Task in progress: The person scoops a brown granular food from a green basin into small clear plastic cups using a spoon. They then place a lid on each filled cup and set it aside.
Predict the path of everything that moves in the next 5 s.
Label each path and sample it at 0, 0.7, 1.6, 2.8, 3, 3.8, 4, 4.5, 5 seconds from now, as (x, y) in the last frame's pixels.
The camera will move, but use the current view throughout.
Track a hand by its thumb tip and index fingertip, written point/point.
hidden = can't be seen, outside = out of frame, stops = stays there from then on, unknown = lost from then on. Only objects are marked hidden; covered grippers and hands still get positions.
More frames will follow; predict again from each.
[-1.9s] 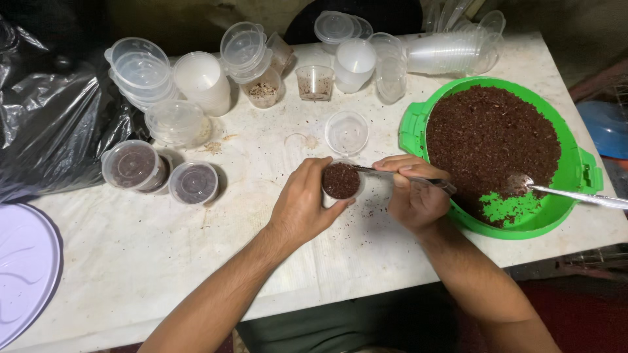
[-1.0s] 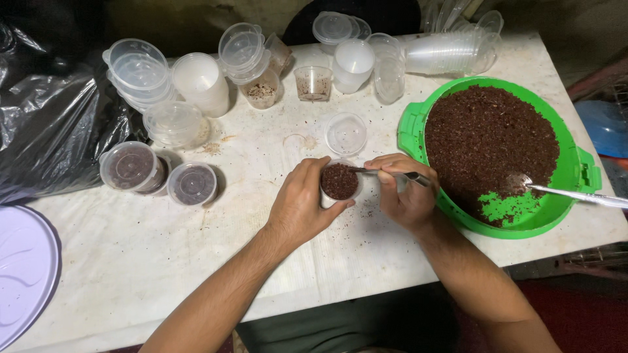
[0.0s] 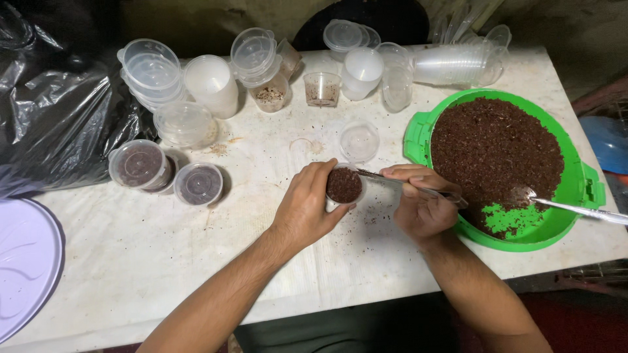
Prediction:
left hand: (347, 205)/(335, 161) (334, 207)/(327, 148) (338, 202)/(327, 153) (341, 202)/(331, 159) (347, 205)/(328, 149) (344, 206)/(332, 163) (344, 206)/(334, 162) (347, 210)/(334, 162) (344, 204)/(334, 163)

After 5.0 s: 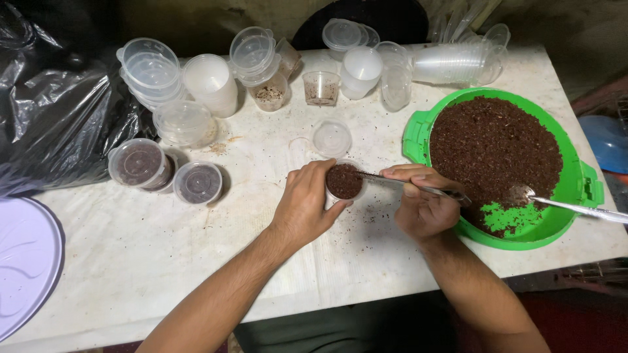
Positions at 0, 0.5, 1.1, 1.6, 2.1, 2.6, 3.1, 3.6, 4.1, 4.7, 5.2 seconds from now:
small metal tongs: (413, 185) (412, 185) (413, 185) (414, 184) (413, 185) (399, 177) (397, 202) (384, 205) (375, 190) (376, 188) (370, 198)
right hand: (409, 185)/(412, 182) (409, 186)/(413, 182) (409, 185)/(412, 181) (410, 186)/(413, 181) (409, 183)/(414, 181) (395, 178)/(402, 171) (400, 209)/(410, 208) (398, 224)/(408, 215) (404, 212)/(385, 195) (406, 206)/(384, 193) (397, 213)/(372, 200)

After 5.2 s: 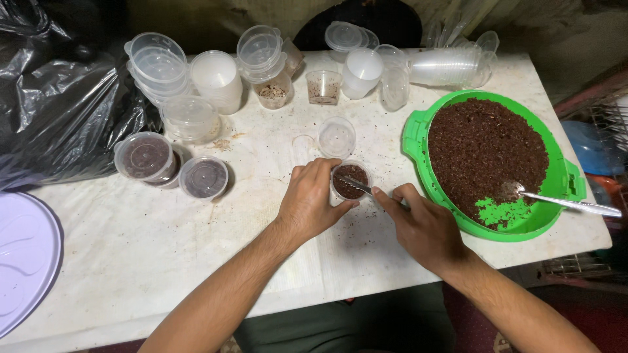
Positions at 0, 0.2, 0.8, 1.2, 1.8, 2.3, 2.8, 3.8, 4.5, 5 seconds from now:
small metal tongs: (372, 192) (371, 191) (371, 197) (376, 196) (389, 185) (386, 184) (383, 184) (387, 201) (523, 199) (534, 222)
left hand: (348, 206)/(340, 164) (347, 205)/(340, 163) (346, 207)/(340, 161) (343, 206)/(341, 154) (350, 206)/(335, 152) (354, 205)/(336, 149) (358, 209)/(340, 152) (356, 208)/(340, 150) (411, 199)/(408, 204) (458, 209)/(445, 200)
right hand: (398, 207)/(375, 194) (401, 205)/(377, 193) (404, 209)/(375, 201) (405, 207)/(381, 198) (419, 205)/(403, 191) (415, 199)/(398, 189) (412, 206)/(396, 194) (416, 220)/(400, 207) (555, 217)/(543, 210) (566, 225)/(569, 233)

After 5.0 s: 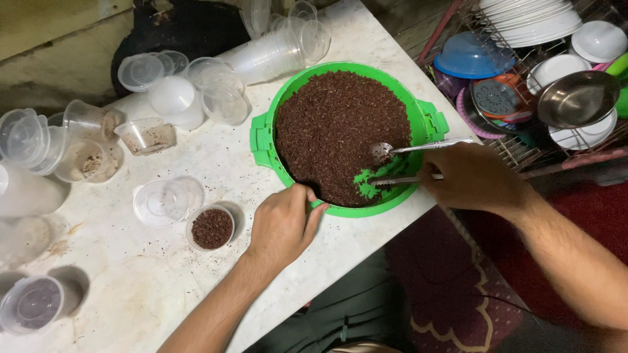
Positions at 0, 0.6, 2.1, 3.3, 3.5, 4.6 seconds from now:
small metal tongs: (404, 180) (362, 190) (382, 166) (247, 208) (234, 218) (254, 217)
left hand: (324, 205)/(309, 201) (323, 208)/(308, 203) (275, 154)/(299, 138) (103, 251)/(122, 225) (187, 266)/(159, 240) (218, 252)/(184, 226)
right hand: (428, 173)/(436, 177) (381, 180)/(395, 193) (397, 159)/(396, 169) (263, 206)/(270, 206) (254, 215)/(264, 212) (264, 229)/(264, 213)

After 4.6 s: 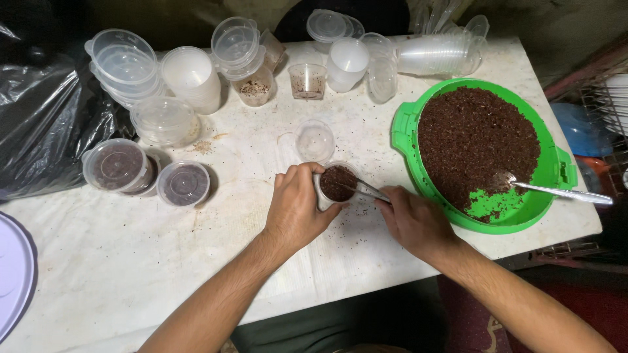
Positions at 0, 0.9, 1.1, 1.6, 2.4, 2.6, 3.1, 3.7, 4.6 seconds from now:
small metal tongs: (371, 190) (386, 189) (395, 182) (403, 155) (399, 133) (392, 145) (395, 164) (395, 161) (385, 167)
right hand: (377, 205)/(382, 191) (395, 200)/(392, 186) (401, 194)/(406, 179) (409, 163)/(416, 156) (403, 134)/(410, 115) (387, 148)/(397, 133) (388, 167)/(400, 161) (389, 163)/(400, 159) (377, 167)/(385, 165)

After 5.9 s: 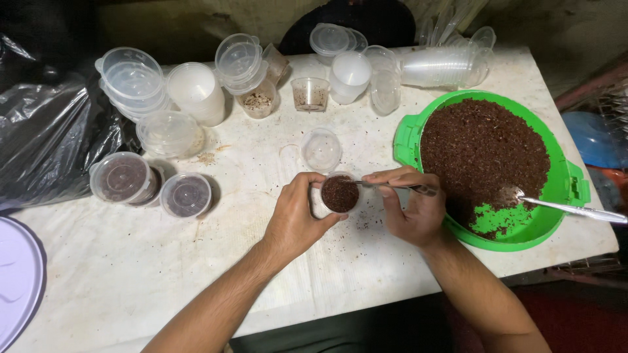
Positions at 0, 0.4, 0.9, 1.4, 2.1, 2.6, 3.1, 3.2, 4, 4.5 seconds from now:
small metal tongs: (391, 185) (389, 185) (388, 188) (390, 184) (390, 185) (387, 185) (385, 186) (378, 188) (382, 178) (395, 176)
right hand: (382, 187)/(392, 185) (386, 188)/(397, 183) (380, 191)/(389, 186) (383, 185)/(391, 181) (384, 185)/(391, 181) (381, 185)/(388, 179) (380, 188)/(389, 181) (371, 191)/(380, 183) (377, 181)/(387, 174) (392, 177)/(406, 171)

